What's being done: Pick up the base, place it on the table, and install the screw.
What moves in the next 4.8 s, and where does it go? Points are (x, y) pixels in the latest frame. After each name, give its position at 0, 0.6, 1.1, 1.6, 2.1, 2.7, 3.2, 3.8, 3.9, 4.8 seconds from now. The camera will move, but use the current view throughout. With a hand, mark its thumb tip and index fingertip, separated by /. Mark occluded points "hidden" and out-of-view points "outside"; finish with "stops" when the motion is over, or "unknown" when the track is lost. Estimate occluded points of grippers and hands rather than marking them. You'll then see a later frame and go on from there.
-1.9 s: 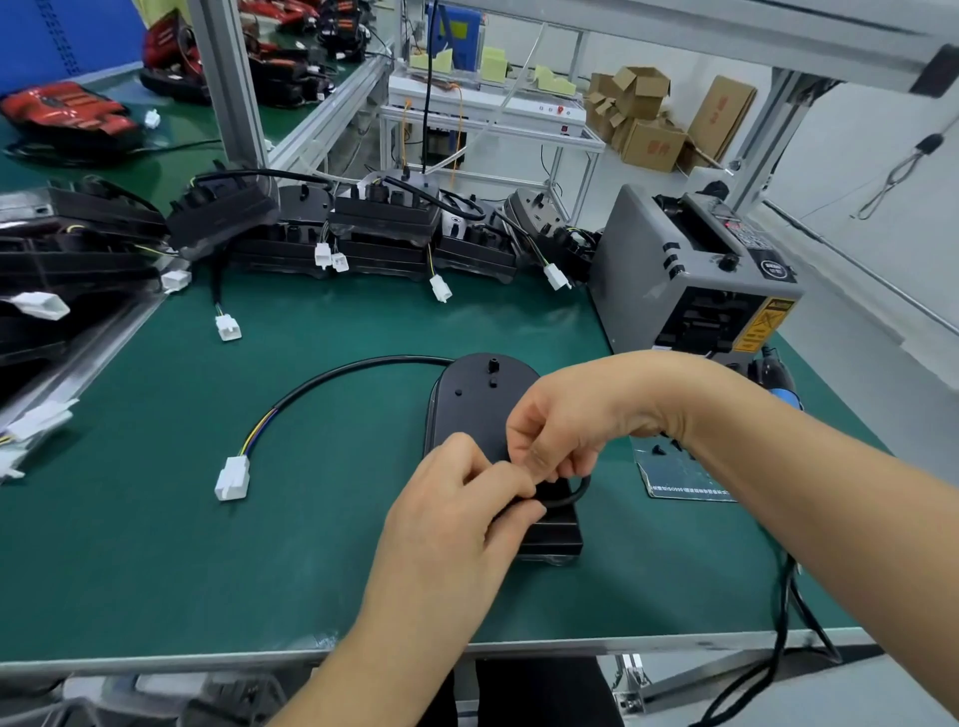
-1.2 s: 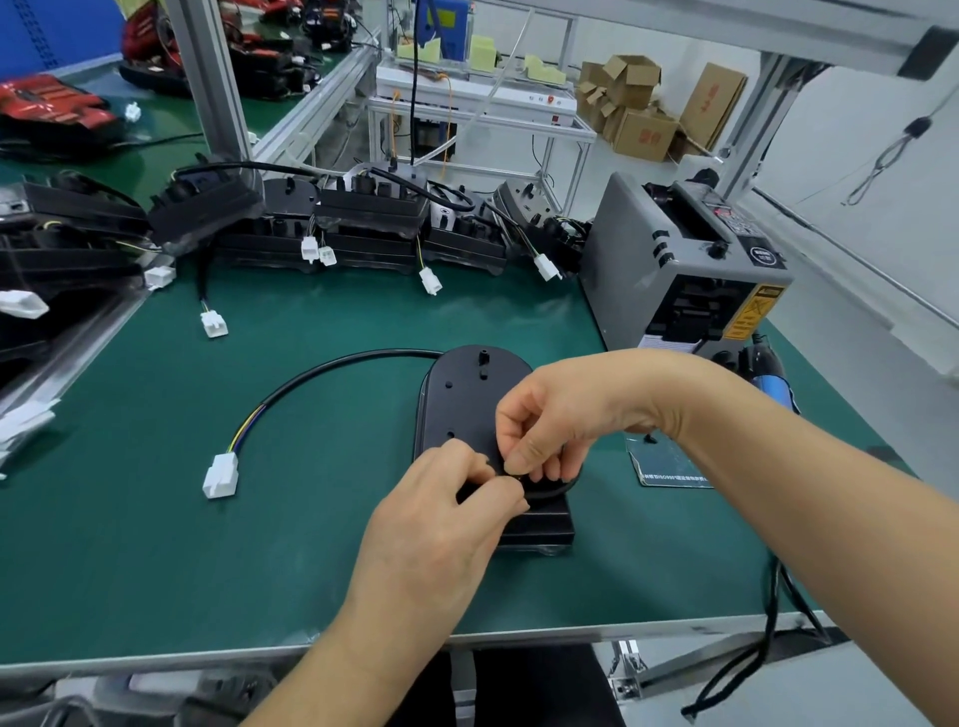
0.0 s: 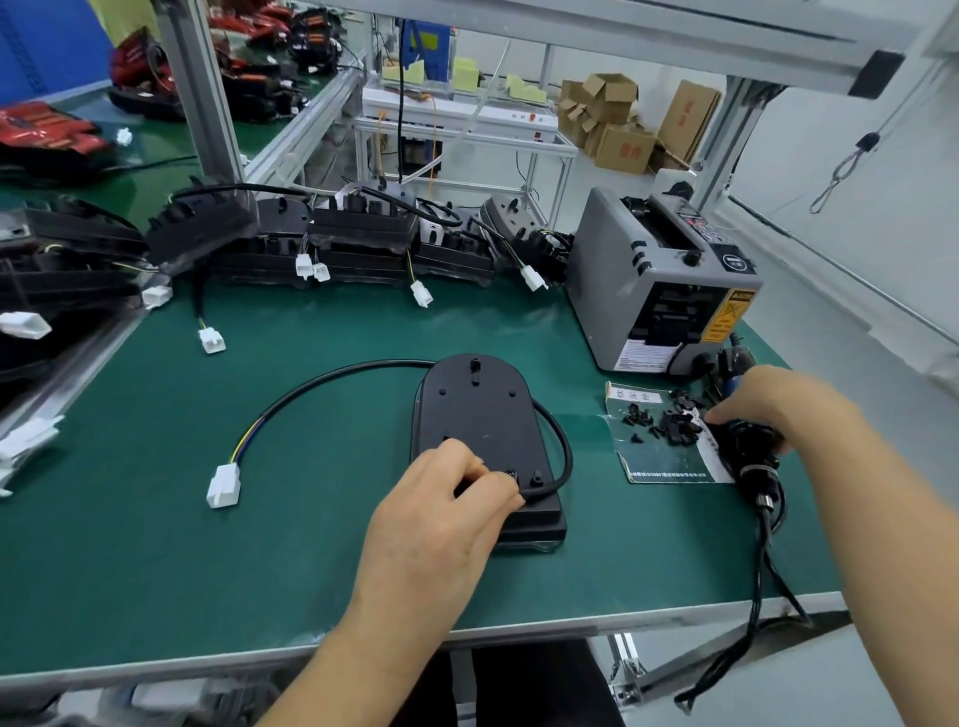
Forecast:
blue and black electric screwdriver: (745, 420) (799, 377) (637, 260) (584, 247) (576, 243) (566, 247) (575, 252) (592, 255) stops
left hand: (508, 484)/(494, 499) (507, 485)/(494, 499) (508, 484)/(495, 498) (511, 481)/(498, 493) (513, 478)/(503, 490) (513, 480)/(501, 487) stops
right hand: (703, 421)/(742, 416) (783, 341)/(753, 359) (654, 198)/(614, 219) (591, 190)/(555, 218) (582, 184)/(538, 213) (569, 185)/(527, 205) (589, 195)/(528, 213) (619, 197)/(551, 219) (618, 199)/(548, 214) (617, 200)/(559, 217)

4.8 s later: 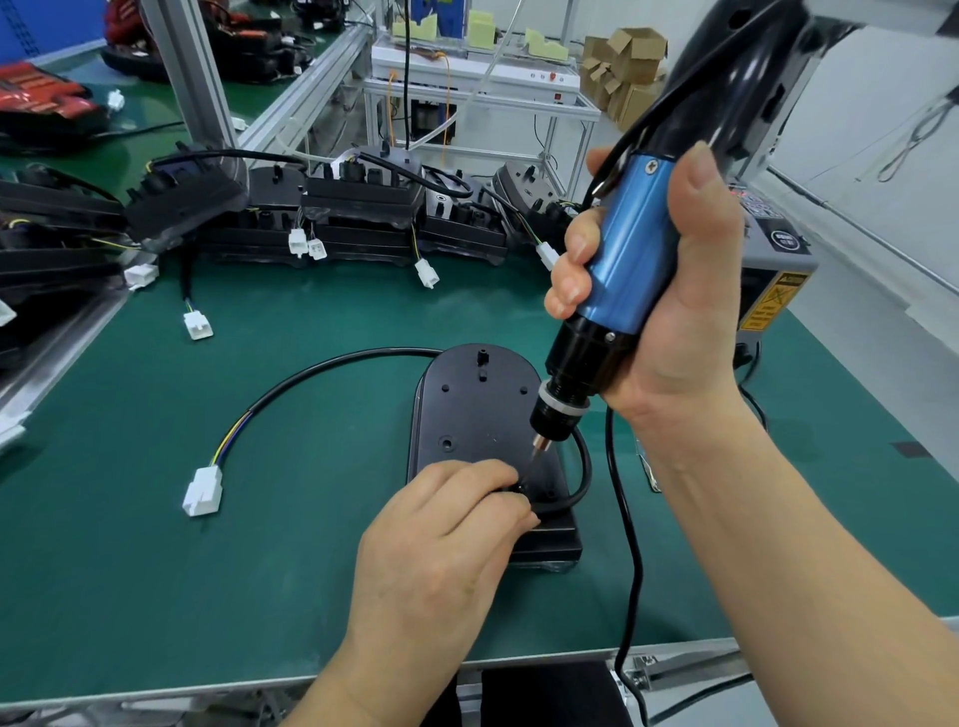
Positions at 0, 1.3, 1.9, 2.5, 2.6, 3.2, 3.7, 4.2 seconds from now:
blue and black electric screwdriver: (637, 244) (623, 251) (616, 260) (627, 248) (640, 236) (865, 342) (807, 417) (786, 425)
left hand: (525, 497)/(516, 500) (529, 501)/(519, 502) (526, 497)/(511, 502) (527, 501)/(512, 500) (529, 501)/(515, 498) (533, 513)/(527, 491) stops
right hand: (663, 164)/(585, 187) (660, 159)/(543, 186) (651, 172)/(526, 181) (629, 162)/(529, 194) (623, 143)/(567, 190) (835, 271)/(820, 307) (760, 379)/(800, 400) (733, 382)/(782, 397)

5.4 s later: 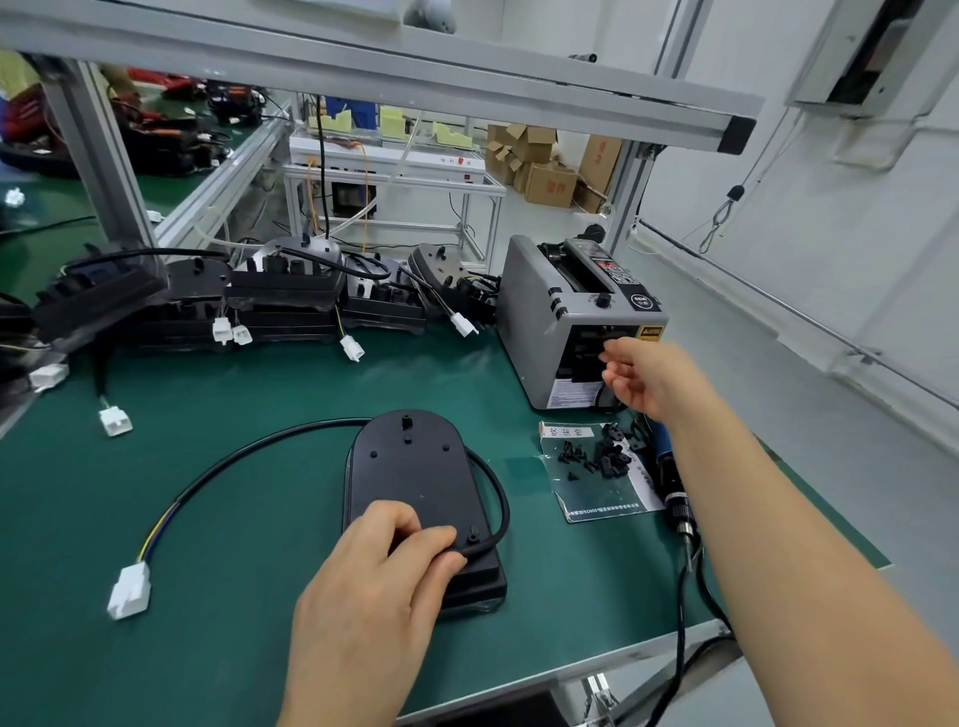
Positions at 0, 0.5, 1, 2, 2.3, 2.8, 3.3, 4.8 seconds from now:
small piece of clear tape: hidden hidden (420, 445) (375, 503) stops
left hand: (455, 551)/(454, 536) (460, 556)/(456, 543) (324, 487)/(345, 461) (360, 524)/(347, 469) (360, 525)/(350, 469) (339, 550)/(373, 514) (312, 551)/(363, 515) (307, 485)/(298, 510)
right hand: (603, 348)/(600, 360) (607, 350)/(606, 354) (419, 438)/(429, 445) (368, 492)/(386, 498) (368, 490)/(387, 494) (370, 493)/(391, 495) (380, 480)/(397, 480) (424, 470)/(471, 437)

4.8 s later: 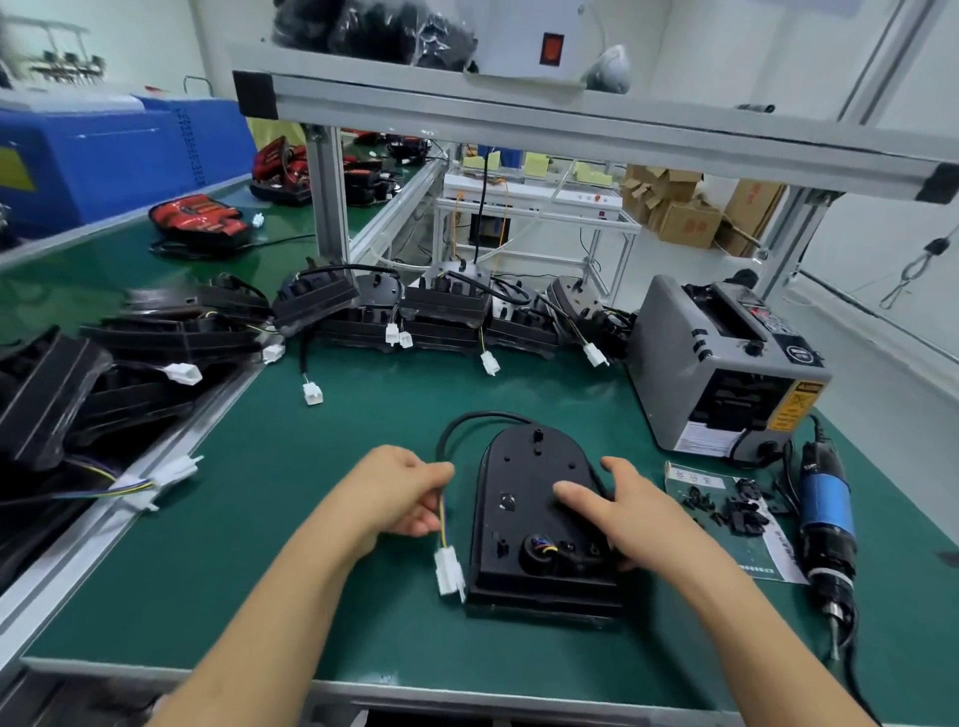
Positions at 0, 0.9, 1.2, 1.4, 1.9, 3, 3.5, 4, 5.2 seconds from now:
black plastic base with cable and white connector: (541, 519) (531, 494) (516, 472) (491, 469) (400, 393) (42, 282) (6, 331) (40, 341) outside
black plastic base with cable and white connector: (37, 402) (37, 402) (37, 402) (37, 402) (37, 402) (37, 402) outside outside outside
small piece of clear tape: (506, 501) (498, 484) (480, 469) (457, 467) (372, 398) hidden hidden hidden hidden
left hand: (449, 472)/(440, 491) (503, 508)/(497, 471) (500, 499)/(457, 454) (496, 496)/(427, 455) (400, 428)/(338, 388) (63, 279)/outside (45, 309)/(13, 335) (26, 336)/outside outside/(15, 405)
right hand: (552, 479)/(595, 461) (544, 453)/(541, 467) (525, 428)/(518, 436) (508, 419)/(506, 400) (474, 354)/(452, 353) (378, 453)/(367, 425) stops

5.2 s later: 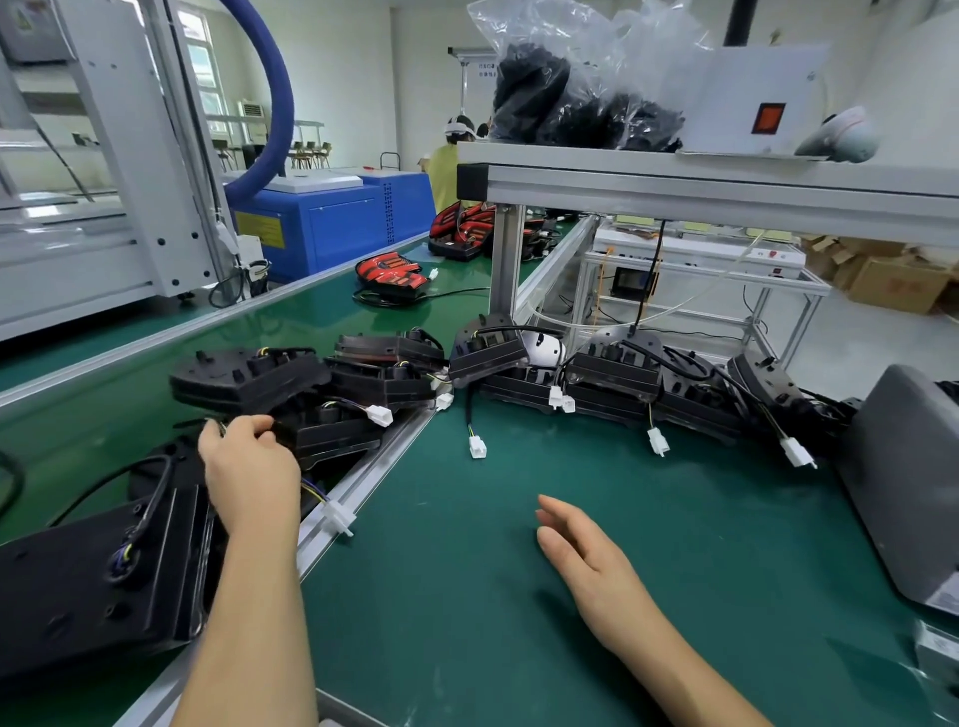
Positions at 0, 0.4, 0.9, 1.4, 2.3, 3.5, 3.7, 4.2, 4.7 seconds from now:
black plastic base with cable and white connector: (613, 372) (613, 372) (613, 372) (634, 367) (705, 580) (729, 646) (716, 641) (707, 636) (714, 652)
left hand: (257, 439)/(269, 428) (311, 402)/(305, 388) (620, 393)/(602, 330) (611, 371)/(636, 321) (659, 687)/(691, 563) (759, 726)/(740, 676) (751, 718)/(735, 668) (762, 726)/(750, 690) outside/(771, 687)
right hand: (541, 530)/(534, 496) (543, 529)/(538, 496) (645, 528)/(641, 504) (670, 550)/(671, 512) (803, 549)/(757, 547) (706, 487)/(709, 489) (741, 447)/(728, 426) (823, 573)/(822, 604) (802, 621)/(805, 609)

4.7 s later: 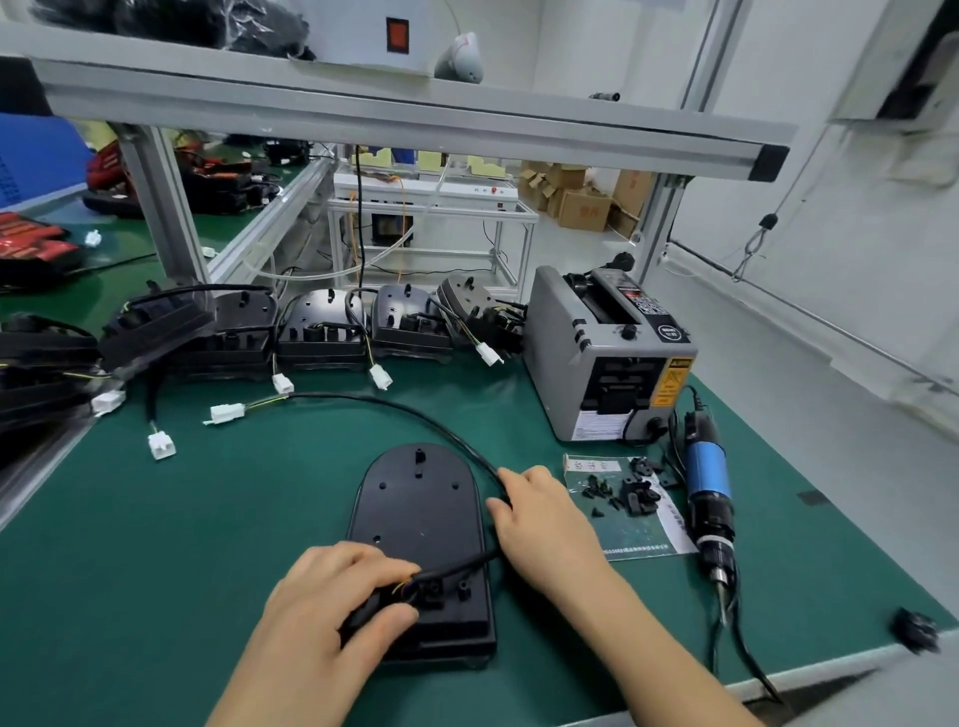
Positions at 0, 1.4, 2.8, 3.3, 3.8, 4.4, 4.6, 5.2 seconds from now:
small black cable clamp: hidden hidden (540, 457) (460, 497) (461, 512) (466, 539) (472, 556) (446, 567)
left hand: (414, 625)/(432, 566) (424, 610)/(433, 573) (442, 525)/(448, 519) (451, 495)/(448, 497) (451, 519)/(446, 521) (455, 524)/(451, 535) (420, 548)/(427, 544) (436, 583)/(438, 578)
right hand: (491, 491)/(498, 479) (650, 462)/(646, 472) (536, 452)/(531, 458) (455, 491)/(449, 496) (462, 521)/(455, 520) (464, 539)/(462, 551) (468, 549)/(473, 573) (444, 572)/(463, 587)

